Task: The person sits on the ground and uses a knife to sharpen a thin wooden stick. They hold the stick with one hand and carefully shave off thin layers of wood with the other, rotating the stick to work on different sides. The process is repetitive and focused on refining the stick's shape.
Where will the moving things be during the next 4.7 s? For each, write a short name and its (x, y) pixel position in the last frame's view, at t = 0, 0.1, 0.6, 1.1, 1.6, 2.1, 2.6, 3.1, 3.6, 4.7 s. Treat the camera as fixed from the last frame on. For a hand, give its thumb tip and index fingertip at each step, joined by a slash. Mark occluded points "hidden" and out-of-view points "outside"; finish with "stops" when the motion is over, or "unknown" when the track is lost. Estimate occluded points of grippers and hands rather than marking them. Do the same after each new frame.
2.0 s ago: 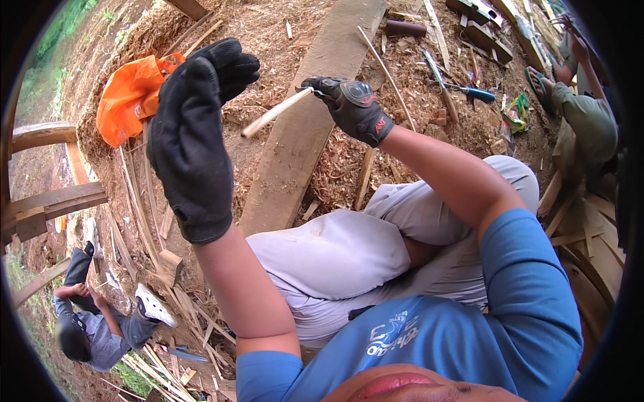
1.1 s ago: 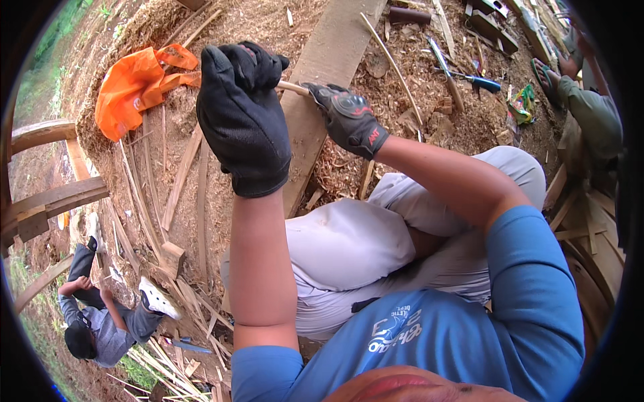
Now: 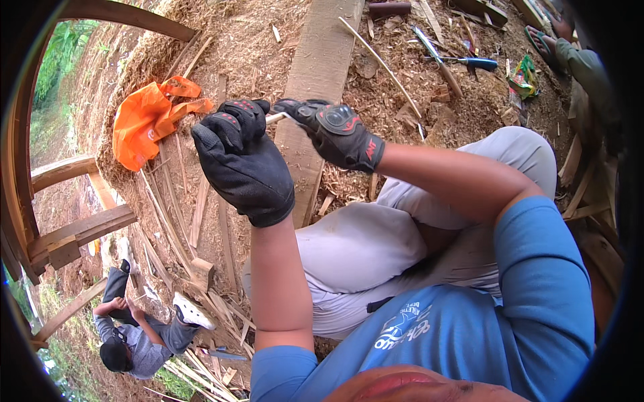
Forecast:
thin wooden stick: (273, 119) (280, 118) (269, 123) hidden hidden hidden hidden (253, 132) (250, 122) (253, 113)
folded piece of brown sandpaper: (284, 111) (299, 109) (280, 112) hidden hidden hidden hidden (302, 75) (336, 78) (303, 103)
left hand: (195, 135)/(234, 143) (196, 131)/(235, 139) (193, 138)/(232, 151) (207, 128)/(247, 138) (294, 97)/(271, 83) (272, 94)/(263, 84) (269, 94)/(269, 79) (187, 117)/(226, 123) (155, 140)/(185, 138) (188, 101)/(220, 101)
right hand: (309, 122)/(286, 107) (314, 119)/(294, 105) (306, 123)/(286, 107) (307, 121)/(290, 110) (330, 130)/(319, 107) (327, 126)/(317, 108) (328, 125)/(318, 106) (331, 82)/(312, 71) (333, 84)/(327, 76) (313, 112)/(296, 98)

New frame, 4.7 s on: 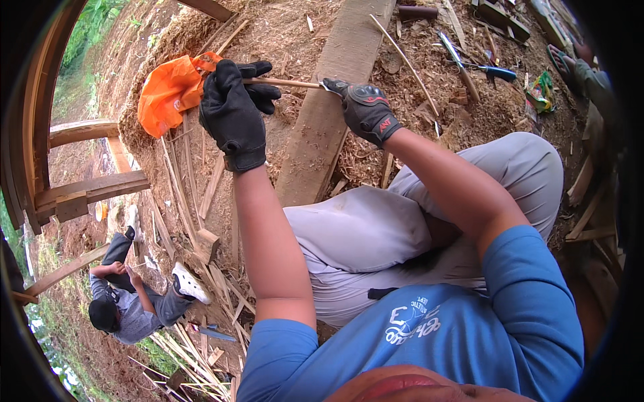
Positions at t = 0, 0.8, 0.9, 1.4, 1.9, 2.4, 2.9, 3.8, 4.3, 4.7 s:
thin wooden stick: (282, 82) (284, 96) (283, 98) (284, 82) (275, 81) (278, 78) (281, 76) (286, 82) stops
folded piece of brown sandpaper: (328, 86) (335, 83) (326, 78) (323, 81) (352, 59) (347, 62) (346, 65) (329, 81) stops
left hand: (225, 64)/(253, 69) (230, 40)/(259, 58) (228, 42)/(256, 57) (248, 47)/(266, 60) (197, 75)/(236, 64) (197, 74)/(219, 60) (214, 67)/(222, 62) (203, 70)/(233, 91) (207, 69)/(234, 94) (208, 70)/(236, 96)
right hand: (337, 96)/(322, 81) (345, 89)/(325, 76) (335, 88)/(313, 74) (333, 90)/(308, 74) (358, 63)/(354, 59) (353, 67)/(353, 65) (351, 67)/(352, 65) (342, 90)/(343, 90) stops

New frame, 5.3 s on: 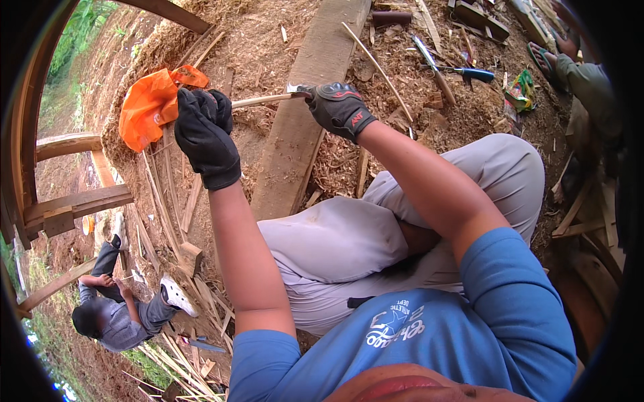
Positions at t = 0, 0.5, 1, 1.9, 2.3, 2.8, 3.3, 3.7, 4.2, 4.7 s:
folded piece of brown sandpaper: (297, 90) (298, 91) (300, 92) (282, 103) (297, 99) (289, 101) (309, 87) (361, 25) (358, 25) (353, 30)
left hand: (178, 92)/(205, 114) (179, 96)/(205, 117) (182, 97)/(210, 115) (185, 98)/(214, 119) (184, 100)/(212, 107) (182, 99)/(211, 118) (172, 102)/(199, 124) (159, 107)/(184, 128) (156, 107)/(182, 130) (135, 115)/(184, 134)
right hand: (311, 99)/(311, 101) (304, 97)/(296, 93) (308, 101)/(303, 96) (310, 104)/(293, 78) (304, 105)/(299, 87) (302, 105)/(297, 91) (315, 87)/(317, 87) (359, 33)/(353, 21) (354, 31)/(347, 27) (352, 37)/(344, 28)

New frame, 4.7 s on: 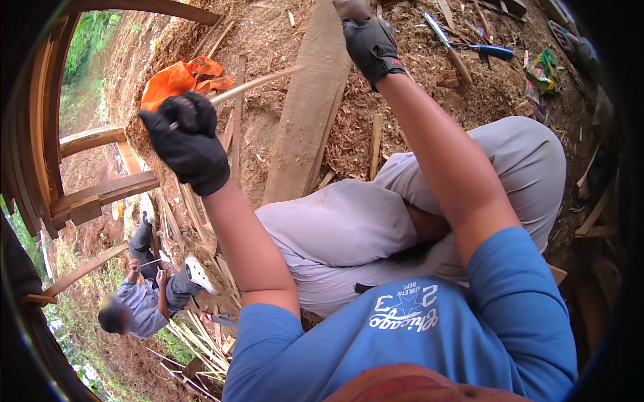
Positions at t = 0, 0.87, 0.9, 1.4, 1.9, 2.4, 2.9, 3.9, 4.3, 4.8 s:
thin wooden stick: (245, 86) (250, 94) (247, 91) (244, 96) (243, 94) (244, 91) (250, 94) (242, 93) (240, 97) (234, 100)
folded piece of brown sandpaper: (351, 9) (341, 14) (343, 13) (342, 14) (342, 16) (344, 15) (330, 25) (324, 44) (308, 60) (292, 75)
left hand: (136, 121)/(183, 131) (168, 96)/(219, 106) (163, 97)/(215, 105) (152, 111)/(204, 109) (164, 101)/(208, 96) (163, 101)/(201, 90) (169, 100)/(203, 95) (158, 113)/(187, 108) (164, 114)/(195, 107) (172, 109)/(207, 102)
right hand: (351, 16)/(342, 8) (344, 19)/(335, 10) (345, 19)/(336, 9) (343, 22)/(336, 12) (341, 23)/(333, 15) (341, 21)/(333, 12) (329, 27)/(323, 23) (327, 46)/(330, 51) (316, 64)/(318, 62) (312, 85)/(310, 80)

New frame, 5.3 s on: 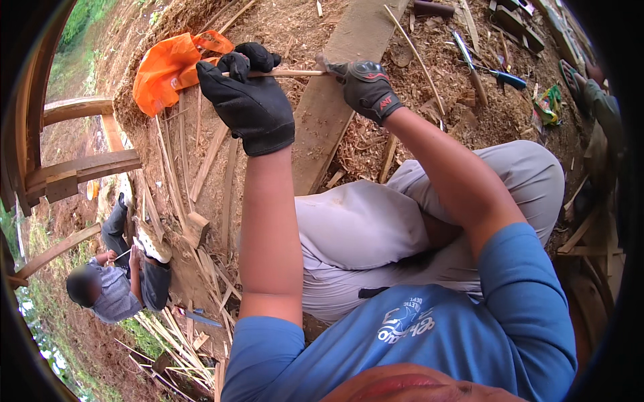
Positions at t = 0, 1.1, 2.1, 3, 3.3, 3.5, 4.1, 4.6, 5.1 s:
thin wooden stick: (280, 73) (270, 79) (278, 74) (282, 74) (267, 74) (271, 73) (260, 77) (263, 73) (268, 72)
folded piece of brown sandpaper: (328, 67) (303, 72) (310, 65) (327, 71) (295, 75) (302, 72) (287, 72) (293, 65) (307, 68)
left hand: (191, 75)/(240, 72) (193, 76)/(239, 78) (206, 67)/(253, 72) (201, 68)/(250, 77) (201, 68)/(250, 70) (202, 65)/(249, 69) (196, 75)/(243, 62) (199, 69)/(249, 47) (192, 78)/(239, 63)
right hand: (337, 76)/(329, 72) (330, 85)/(327, 81) (339, 78)/(330, 73) (332, 81)/(316, 73) (328, 81)/(313, 74) (326, 81)/(308, 72) (314, 83)/(303, 70) (322, 87)/(305, 70) (320, 87)/(307, 71)

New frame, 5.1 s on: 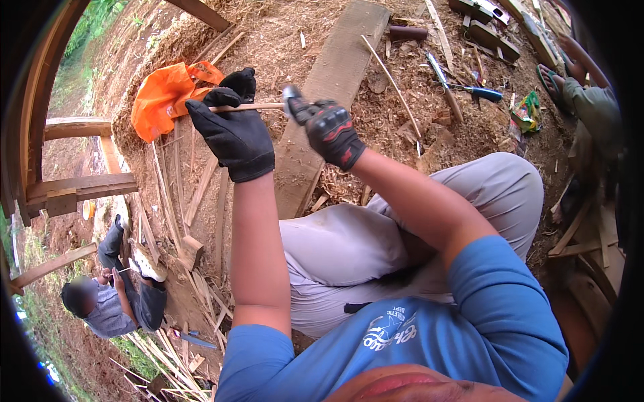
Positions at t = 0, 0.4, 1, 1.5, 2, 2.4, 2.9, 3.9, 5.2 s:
folded piece of brown sandpaper: (291, 99) (278, 103) (305, 91) (299, 105) (287, 97) (305, 101) (296, 104) (301, 109) (292, 104)
left hand: (188, 111)/(229, 98) (187, 108)/(229, 108) (182, 106)/(214, 103) (189, 104)/(223, 101) (190, 103)/(225, 102) (187, 105)/(229, 110) (185, 104)/(226, 111) (182, 109)/(222, 109) (187, 103)/(229, 113)
right hand: (303, 118)/(291, 102) (300, 117)/(287, 102) (320, 89)/(314, 89) (305, 125)/(292, 97) (306, 109)/(289, 98) (314, 111)/(301, 99) (303, 121)/(287, 93) (313, 133)/(292, 94) (316, 114)/(290, 97)

